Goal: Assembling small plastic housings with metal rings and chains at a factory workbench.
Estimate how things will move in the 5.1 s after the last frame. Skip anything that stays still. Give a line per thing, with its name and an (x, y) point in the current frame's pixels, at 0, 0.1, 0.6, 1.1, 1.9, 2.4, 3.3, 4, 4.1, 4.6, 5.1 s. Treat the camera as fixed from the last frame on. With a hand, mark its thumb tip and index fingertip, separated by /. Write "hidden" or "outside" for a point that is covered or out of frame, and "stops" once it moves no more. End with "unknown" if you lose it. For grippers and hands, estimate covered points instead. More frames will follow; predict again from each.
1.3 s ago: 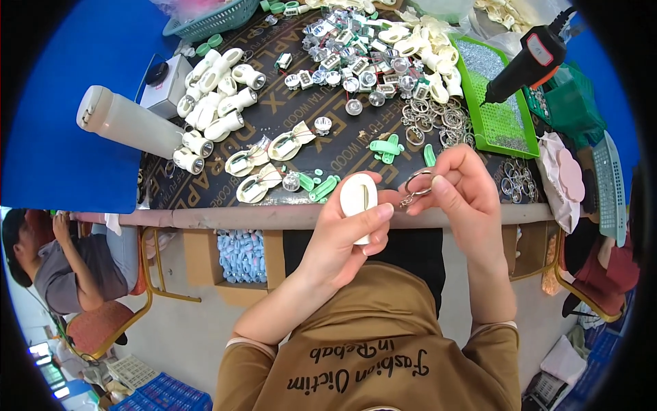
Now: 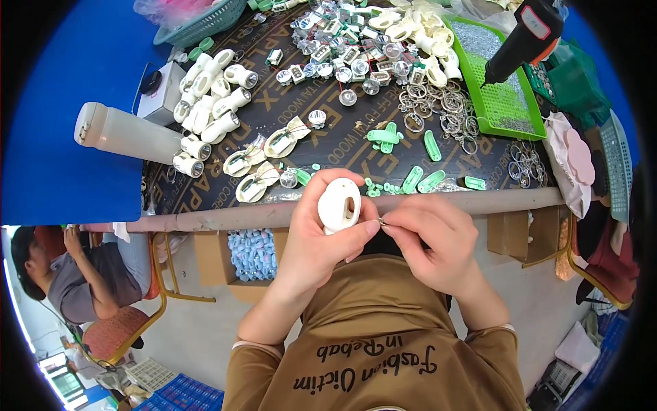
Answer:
white plastic flashlight housing: (340, 207) (339, 209) (330, 224) (331, 218) (348, 254) (349, 248) (376, 237) (381, 238) (386, 231) (380, 237) (381, 239)
metal key ring with chain: (384, 221) (383, 225) (386, 234) (378, 235) (375, 249) (374, 245) hidden hidden hidden hidden (343, 281)
left hand: (375, 225)/(359, 180) (372, 227)/(360, 183) (362, 244)/(345, 184) (368, 239)/(344, 188) (371, 290)/(358, 214) (376, 277)/(360, 212) (392, 271)/(366, 188) (387, 260)/(372, 217) (394, 251)/(377, 204) (393, 257)/(386, 219) (372, 239)/(395, 221)
right hand: (391, 226)/(395, 219) (391, 229)/(396, 222) (394, 239)/(397, 233) (393, 238)/(392, 229) (397, 257)/(399, 253) (390, 253)/(396, 256) (390, 252)/(388, 216) (401, 248)/(390, 213) (418, 232)/(390, 201) (401, 236)/(384, 207) (397, 235)/(382, 221)

